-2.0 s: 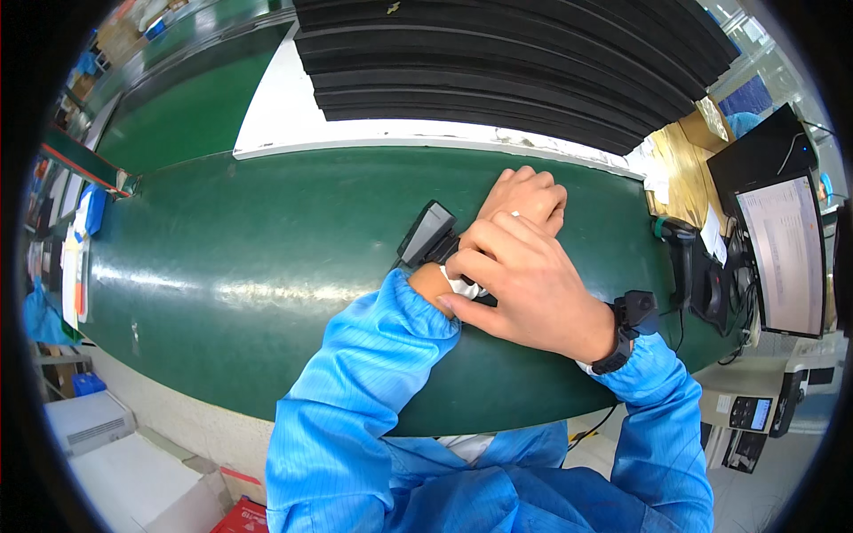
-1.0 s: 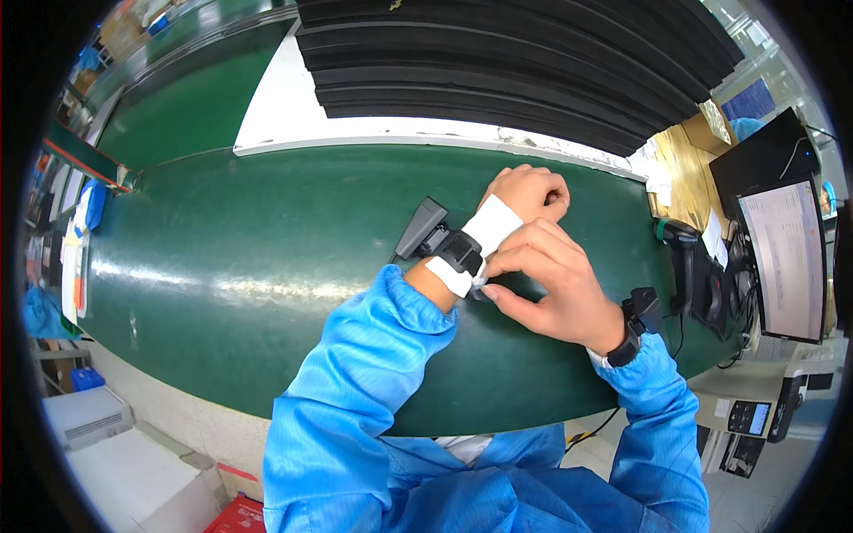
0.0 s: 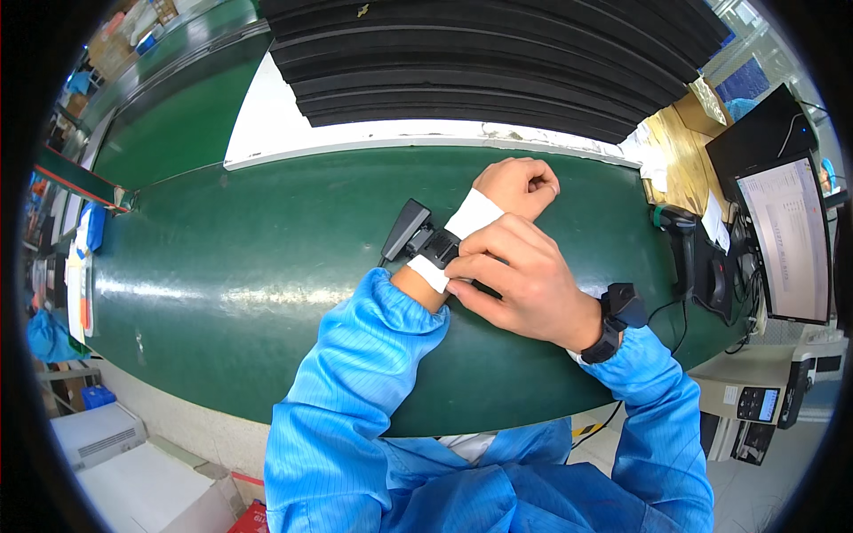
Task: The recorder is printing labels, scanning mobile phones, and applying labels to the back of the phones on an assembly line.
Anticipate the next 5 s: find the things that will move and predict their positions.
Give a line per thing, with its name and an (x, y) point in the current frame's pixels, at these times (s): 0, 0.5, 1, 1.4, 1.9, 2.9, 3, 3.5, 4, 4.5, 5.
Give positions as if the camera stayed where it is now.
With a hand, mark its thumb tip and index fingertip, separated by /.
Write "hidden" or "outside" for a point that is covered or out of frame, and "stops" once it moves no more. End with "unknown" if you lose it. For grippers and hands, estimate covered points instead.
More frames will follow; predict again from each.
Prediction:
white folded tissue: (457, 236) (458, 234) (459, 237) (460, 235) (458, 234) (458, 241) (471, 254) (501, 313) (496, 313) (469, 259) (466, 253)
left hand: (553, 190)/(549, 189) (554, 187)/(550, 186) (550, 190)/(549, 190) (551, 187)/(549, 186) (552, 187)/(549, 187) (551, 195)/(547, 194) (556, 211)/(554, 206) (561, 272)/(565, 266) (553, 273)/(559, 266) (560, 226)/(559, 215) (561, 217)/(556, 215)
right hand: (458, 283)/(459, 272) (458, 298)/(455, 283) (466, 287)/(467, 267) (472, 278)/(467, 260) (463, 277)/(464, 253) (469, 286)/(454, 265) (494, 264)/(484, 237) (515, 307)/(514, 296) (508, 294)/(511, 281) (518, 238)/(528, 219) (464, 308)/(459, 289)

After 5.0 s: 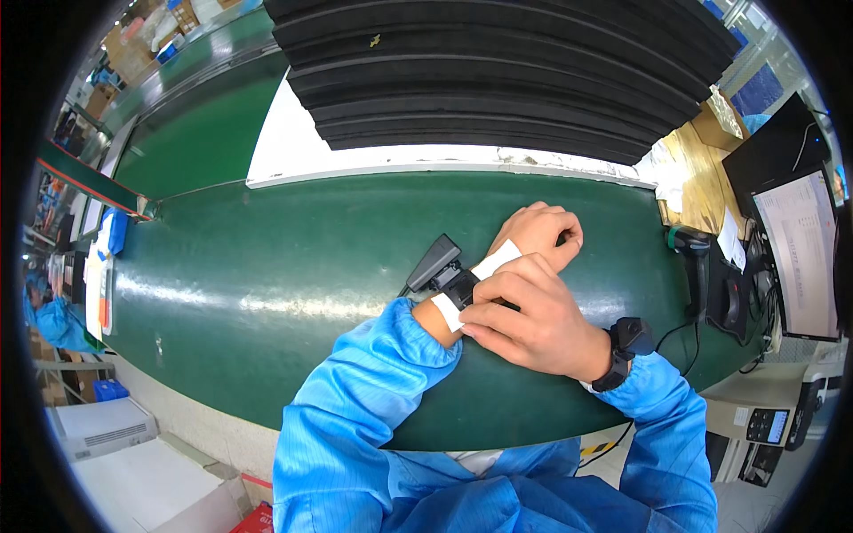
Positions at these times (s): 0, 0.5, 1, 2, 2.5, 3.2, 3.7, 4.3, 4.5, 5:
white folded tissue: (478, 278) (479, 279) (480, 281) (484, 283) (494, 290) (503, 310) (501, 311) (497, 307) (500, 298) (501, 292)
left hand: (574, 241)/(570, 238) (570, 244)/(568, 241) (560, 238)/(566, 241) (570, 248)/(568, 238) (579, 254)/(579, 239) (572, 275)/(588, 251) (572, 270)/(580, 248) (570, 266)/(570, 258) (573, 262)/(576, 249) (574, 280)/(574, 258)
right hand: (475, 331)/(470, 314) (503, 302)/(497, 285) (511, 301)/(510, 289) (506, 301)/(506, 285) (533, 257)/(531, 237) (529, 308)/(529, 276) (529, 297)/(537, 280) (520, 308)/(522, 290) (525, 287)/(517, 261) (528, 276)/(518, 250)

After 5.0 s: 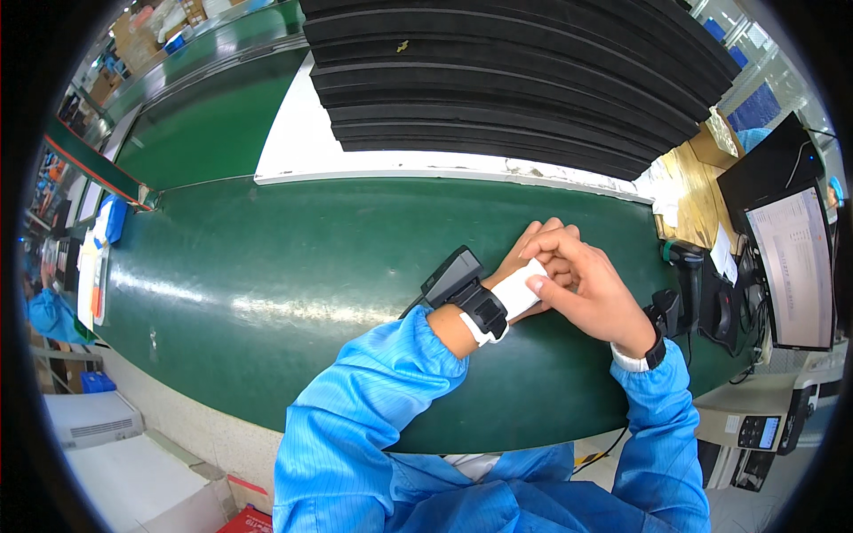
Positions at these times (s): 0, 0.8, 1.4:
white folded tissue: (508, 297) (477, 319) (483, 326)
left hand: (573, 289)/(575, 268) (577, 268)/(577, 262) (579, 270)/(575, 262)
right hand: (534, 282)/(526, 257) (484, 338)/(467, 314) (487, 329)/(485, 306)

